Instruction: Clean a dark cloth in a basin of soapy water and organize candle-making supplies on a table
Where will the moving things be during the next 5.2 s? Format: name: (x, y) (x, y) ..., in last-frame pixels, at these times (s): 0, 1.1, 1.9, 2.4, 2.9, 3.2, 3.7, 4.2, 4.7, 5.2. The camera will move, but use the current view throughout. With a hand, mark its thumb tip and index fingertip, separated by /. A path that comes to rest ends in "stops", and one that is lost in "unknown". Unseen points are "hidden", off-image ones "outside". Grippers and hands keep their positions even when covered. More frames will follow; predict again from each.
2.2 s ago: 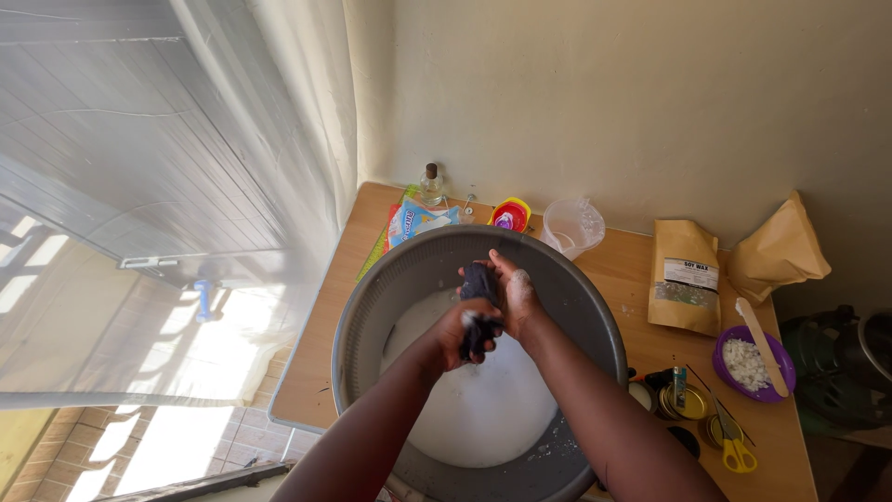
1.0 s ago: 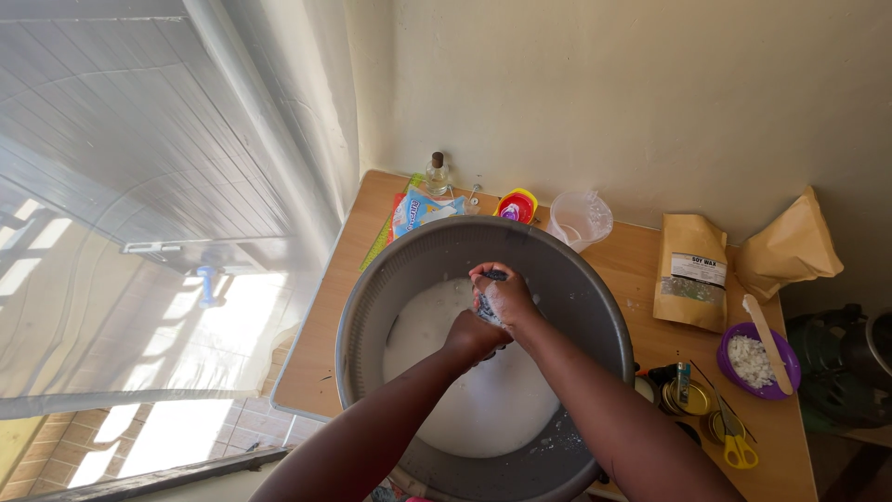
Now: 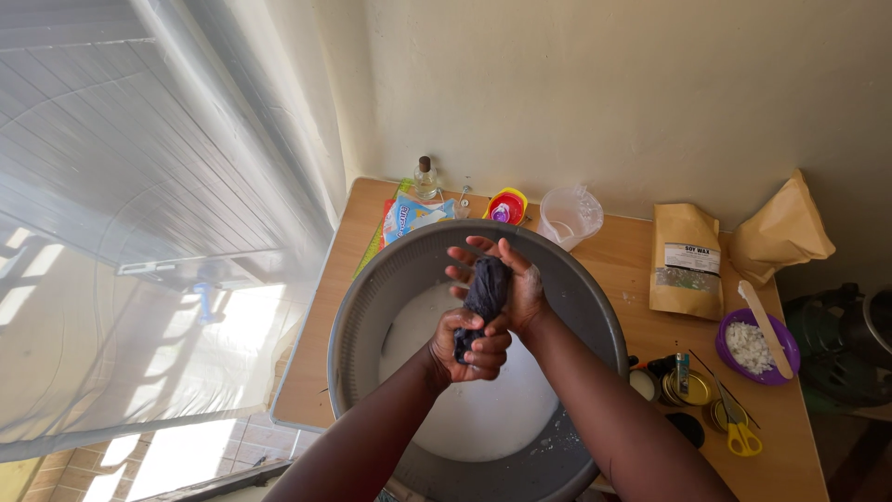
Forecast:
dark cloth: (484, 297) (482, 310) (481, 302) (493, 310) (491, 308) (484, 312) (482, 313) (481, 312) (489, 298) (471, 283)
left hand: (475, 324)/(485, 329) (505, 327)/(502, 338) (504, 320)/(498, 332) (491, 319)/(495, 334) (509, 329)/(503, 336) (505, 327)/(500, 342) (502, 324)/(494, 336) (497, 322)/(487, 329) (494, 321)/(480, 320) (466, 308)/(450, 295)
right hand: (499, 244)/(472, 245) (466, 278)/(458, 275) (469, 270)/(463, 271) (485, 255)/(488, 271) (468, 268)/(481, 278) (469, 265)/(473, 281) (488, 258)/(479, 285) (490, 256)/(481, 284) (492, 254)/(491, 273) (458, 272)/(476, 277)

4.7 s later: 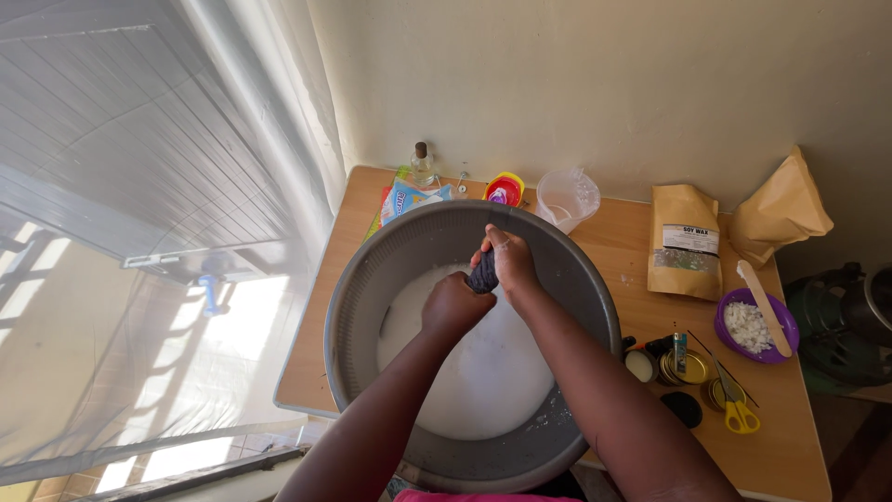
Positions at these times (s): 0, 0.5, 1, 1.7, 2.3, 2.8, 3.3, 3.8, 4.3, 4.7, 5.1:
dark cloth: (482, 276) (465, 261) (464, 249) (453, 259) (459, 242) (454, 233) (460, 246) (470, 238) (465, 277) (449, 256) (457, 272)
left hand: (487, 298)/(473, 298) (459, 286)/(444, 274) (449, 241)/(455, 261) (391, 225)/(403, 222) (428, 236)/(431, 219) (451, 233)/(462, 234) (406, 207)/(407, 213) (391, 235)/(409, 272) (439, 237)/(455, 294) (419, 223)/(441, 242) (440, 239)/(477, 262)
right hand: (485, 233)/(484, 252) (451, 251)/(470, 257) (476, 242)/(480, 218) (495, 257)/(471, 234) (503, 227)/(484, 218) (479, 228)/(470, 209) (503, 206)/(497, 197) (514, 223)/(496, 207) (453, 262)/(452, 268) (445, 272)/(447, 284) (461, 305)/(458, 312)

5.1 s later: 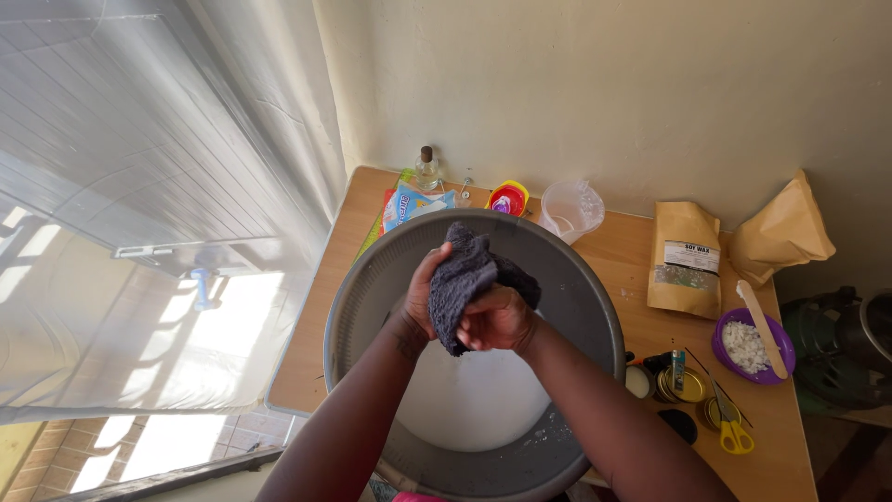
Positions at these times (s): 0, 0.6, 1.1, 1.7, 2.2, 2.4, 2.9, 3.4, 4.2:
dark cloth: (464, 282) (494, 279) (564, 242) (869, 235) (818, 239) (799, 244) (859, 231) (806, 253) (697, 235)
left hand: (450, 248)/(486, 274) (503, 301)/(502, 287) (499, 224)/(514, 222) (756, 296)/(729, 275) (694, 276)/(704, 286) (711, 292)/(703, 293) (738, 268)/(699, 263) (745, 319)/(733, 320) (635, 252)/(629, 229)
right hand: (466, 315)/(463, 322) (465, 321)/(454, 330) (545, 305)/(534, 305) (699, 286)/(688, 278) (739, 302)/(718, 279) (720, 337)/(722, 321) (783, 272)/(745, 273) (756, 294)/(756, 284) (658, 269)/(669, 267)

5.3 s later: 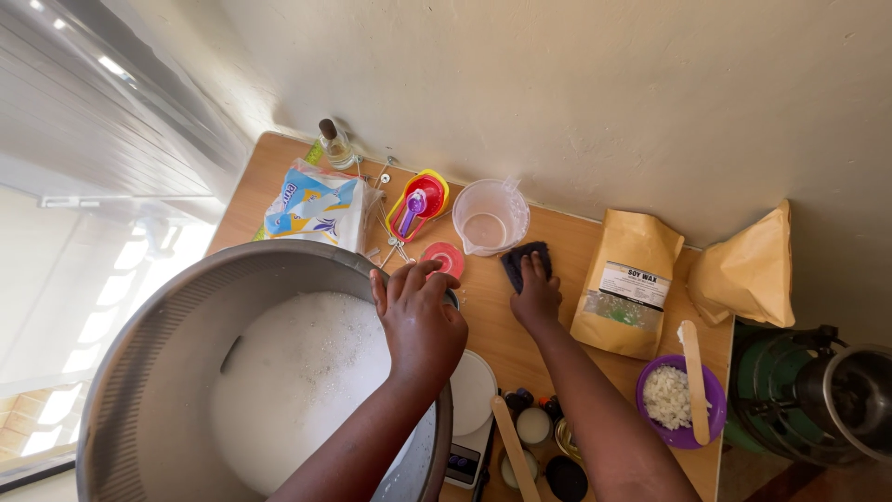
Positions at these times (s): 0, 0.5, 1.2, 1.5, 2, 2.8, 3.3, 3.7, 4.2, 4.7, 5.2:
dark cloth: (525, 262) (476, 311) (482, 325) (482, 325) (482, 325) (531, 276) (497, 205) (470, 231) (466, 274) (467, 296) (467, 296)
clear plastic measuring jug: (491, 216) (491, 216) (491, 216) (493, 220) (582, 219) stops
left hand: (440, 310)/(454, 291) (439, 308)/(454, 294) (441, 307)/(456, 296) (439, 307)/(455, 296) (437, 307)/(455, 296) (437, 316)/(454, 307) (438, 315)/(455, 305) (437, 313)/(451, 305) (440, 311)/(452, 308) (439, 306)/(454, 313) (443, 323)/(462, 311)
right hand: (520, 297)/(527, 260) (476, 320)/(467, 296) (537, 216)/(543, 224) (515, 232)/(523, 234) (611, 230)/(619, 239) (524, 298)/(548, 279) (494, 230)/(519, 211) (495, 244)/(466, 220) (463, 296)/(482, 270) (544, 331)/(540, 321) (535, 445)/(533, 424)

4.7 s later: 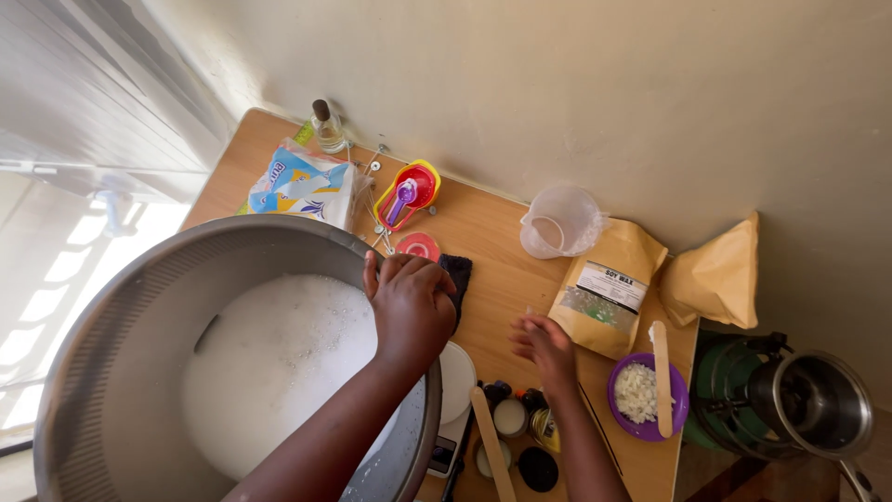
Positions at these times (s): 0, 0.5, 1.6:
left hand: (434, 292)/(448, 299) (440, 307)/(459, 296) (486, 481)/(483, 460)
right hand: (528, 326)/(524, 316) (514, 435)/(513, 415) (578, 457)/(585, 434)

